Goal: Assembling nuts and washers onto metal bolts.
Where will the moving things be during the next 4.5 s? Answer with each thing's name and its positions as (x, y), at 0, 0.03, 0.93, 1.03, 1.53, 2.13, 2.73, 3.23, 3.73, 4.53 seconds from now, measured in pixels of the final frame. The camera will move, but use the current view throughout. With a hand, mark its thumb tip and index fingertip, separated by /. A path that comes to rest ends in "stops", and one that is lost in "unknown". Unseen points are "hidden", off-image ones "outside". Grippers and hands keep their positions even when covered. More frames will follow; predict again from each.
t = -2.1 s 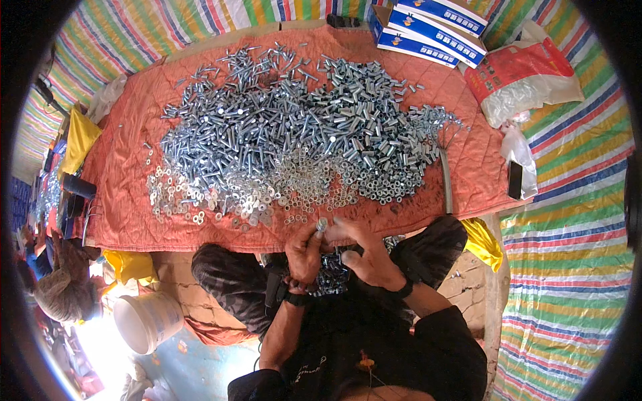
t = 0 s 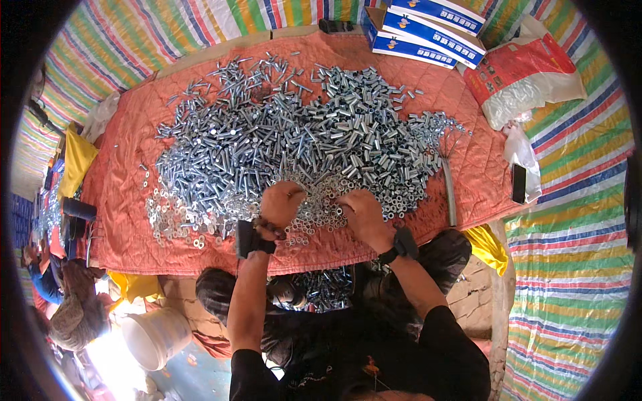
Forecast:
steel bolt: hidden hidden (301, 204) (296, 205) (303, 227) (296, 255) (300, 252) (300, 251) (306, 249) (315, 254)
metal anchor sleeve: hidden hidden hidden hidden hidden hidden (338, 154) (363, 163) (352, 193) (328, 238)
left hand: (301, 196)/(299, 192) (294, 193)/(292, 189) (278, 230)/(282, 230) (292, 230)/(297, 230) (291, 223)/(296, 217) (299, 255)/(302, 250) (305, 253)/(308, 252) (305, 252)/(308, 255) (311, 250)/(308, 245) (318, 255)/(314, 242)
right hand: (344, 207)/(342, 202) (344, 205)/(341, 199) (313, 209)/(312, 200) (311, 211)/(311, 203) (305, 228)/(306, 222) (301, 213)/(303, 209) (334, 161)/(336, 146) (356, 167)/(360, 160) (345, 199)/(346, 195) (324, 245)/(323, 238)

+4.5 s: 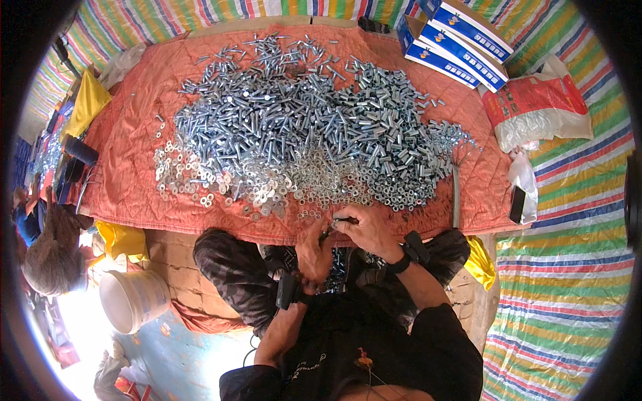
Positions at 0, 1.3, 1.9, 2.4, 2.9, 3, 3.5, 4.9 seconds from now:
steel bolt: (325, 234) (313, 226) (323, 227) (330, 226) (337, 225) stops
metal anchor sleeve: (342, 219) (312, 228) (320, 230) (327, 230) (334, 229) (334, 229) (334, 227) hidden
flat silver washer: hidden (326, 203) (327, 222) (332, 223) (340, 223) (339, 223) (339, 222) hidden
steel hex nut: hidden hidden hidden hidden hidden (347, 190) (343, 216) (340, 222)
left hand: (328, 235)/(327, 221) (314, 230)/(311, 224) (321, 231)/(320, 221) (331, 230)/(330, 224) (338, 230)/(337, 224) stops
right hand: (337, 225)/(337, 218) (328, 201)/(328, 204) (333, 214)/(333, 216) (371, 199)/(372, 196) (346, 193)/(348, 189) (348, 192)/(350, 189) (347, 220)/(349, 213) (347, 225)/(341, 214)

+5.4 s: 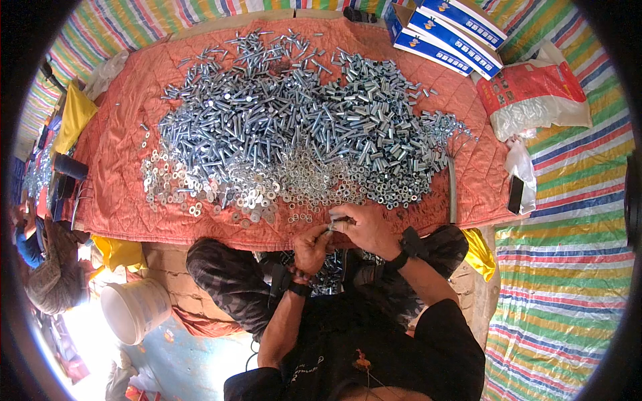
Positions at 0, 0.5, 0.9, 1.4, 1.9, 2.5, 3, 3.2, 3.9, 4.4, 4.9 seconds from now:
steel bolt: (328, 229) (330, 230) (328, 229) (327, 230) (329, 226) (327, 225) (340, 246) (327, 246) hidden hidden hidden
metal anchor sleeve: hidden hidden hidden hidden hidden (323, 229) (333, 247) hidden hidden hidden hidden
steel hex nut: (331, 226) (331, 228) (331, 227) (331, 225) (332, 223) (329, 222) (346, 243) hidden hidden hidden hidden
steel bolt: hidden hidden hidden hidden hidden hidden hidden (339, 155) (323, 204) (318, 218) (322, 217)
metal anchor sleeve: hidden hidden hidden hidden hidden hidden hidden hidden hidden (357, 163) (342, 196)
left hand: (327, 234)/(331, 227) (327, 233)/(331, 228) (327, 233)/(331, 228) (327, 232)/(332, 225) (325, 230)/(326, 223) (325, 229)/(326, 225) (337, 247)/(335, 242) (335, 247)/(333, 243) (320, 203)/(324, 197) (323, 221)/(324, 221) (323, 223)/(321, 216)
right hand: (337, 225)/(332, 213) (338, 228)/(329, 213) (334, 226)/(331, 211) (327, 224)/(337, 209) (330, 237)/(339, 210) (337, 233)/(344, 209) (353, 185)/(353, 179) (341, 165)/(340, 159) (330, 205)/(331, 199) (349, 163)/(359, 163) (346, 197)/(342, 203)

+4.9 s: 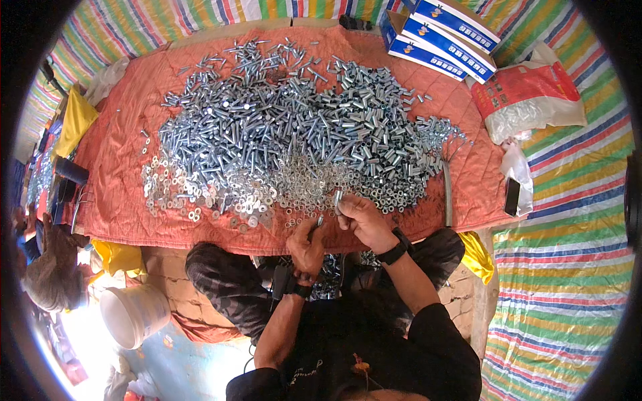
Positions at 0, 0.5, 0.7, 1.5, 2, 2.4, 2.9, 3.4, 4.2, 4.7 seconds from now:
steel bolt: (319, 222) (323, 222) (315, 227) (292, 233) (302, 228) (330, 221) (325, 225) stops
metal anchor sleeve: (338, 200) (324, 222) (316, 228) (292, 235) (301, 231) (327, 225) (321, 230) stops
flat silver washer: hidden hidden hidden hidden (325, 207) (338, 213) (327, 223) stops
left hand: (320, 227)/(317, 220) (318, 233)/(314, 219) (313, 236)/(315, 223) (295, 237)/(294, 227) (307, 231)/(306, 222) (328, 228)/(325, 219) (326, 231)/(326, 220) (328, 231)/(327, 222) stops
right hand: (341, 202)/(338, 207) (322, 229)/(320, 222) (317, 236)/(316, 226) (289, 205)/(291, 200) (328, 204)/(325, 207) (340, 215)/(341, 212) (336, 226)/(336, 220) (336, 218)/(333, 222) (330, 229)/(331, 227) (338, 198)/(341, 192)

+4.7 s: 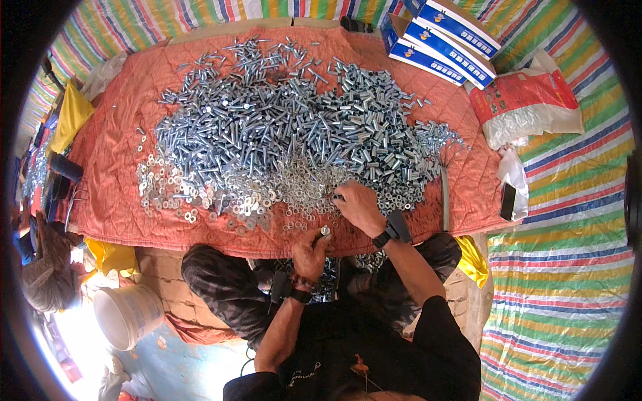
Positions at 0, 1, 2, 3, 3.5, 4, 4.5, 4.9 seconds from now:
steel bolt: (323, 233) (326, 232) (322, 232) (343, 257) hidden hidden hidden hidden
metal anchor sleeve: (319, 237) hidden (318, 237) (337, 258) hidden hidden hidden hidden
steel hex nut: (337, 196) (328, 230) (324, 229) (348, 255) hidden hidden hidden hidden
steel bolt: hidden hidden hidden hidden (317, 165) (320, 232) (291, 237) (269, 231)
left hand: (326, 237)/(327, 231) (327, 236)/(327, 234) (325, 237)/(323, 238) (344, 260)/(340, 254) (336, 266)/(333, 256) (313, 249)/(313, 236) (293, 246)/(293, 243) (271, 239)/(273, 239)
right hand: (337, 201)/(340, 195) (333, 232)/(333, 227) (337, 245)/(333, 224) (325, 182)/(328, 181) (313, 171)/(322, 175) (328, 229)/(326, 234) (302, 212)/(304, 210) (279, 205)/(284, 202)

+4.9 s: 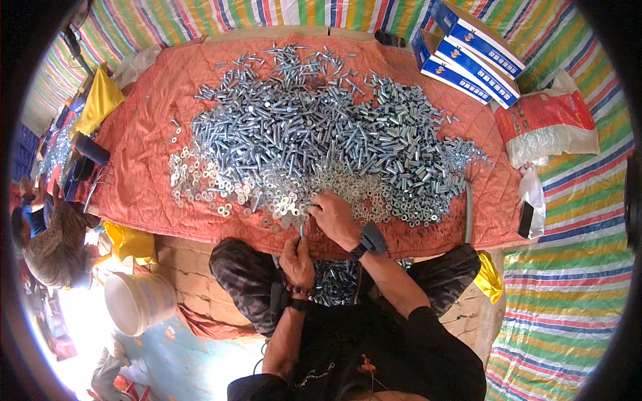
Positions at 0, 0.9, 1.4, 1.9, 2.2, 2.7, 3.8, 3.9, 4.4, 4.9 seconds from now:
steel bolt: (302, 232) (337, 232) (339, 229) (342, 228) (342, 230) (348, 233) (353, 238) (354, 238) (358, 245) (338, 238)
metal anchor sleeve: hidden hidden hidden hidden (395, 180) (394, 206) (370, 231) (371, 232) (361, 243) (338, 240)
left hand: (304, 239)/(304, 239) (337, 236)/(336, 235) (340, 236)/(338, 234) (341, 236)/(340, 234) (341, 237)/(340, 238) (346, 239)/(345, 237) (348, 244)/(350, 238) (348, 245)/(351, 238) (357, 250)/(356, 236) (340, 242)/(340, 234)
right hand: (312, 207)/(317, 205) (380, 210)/(381, 210) (389, 187)/(390, 179) (392, 183)/(399, 181) (396, 185)/(399, 181) (388, 209)/(390, 201) (375, 234)/(373, 227) (375, 235)/(373, 227) (367, 244)/(365, 238) (369, 226)/(373, 221)

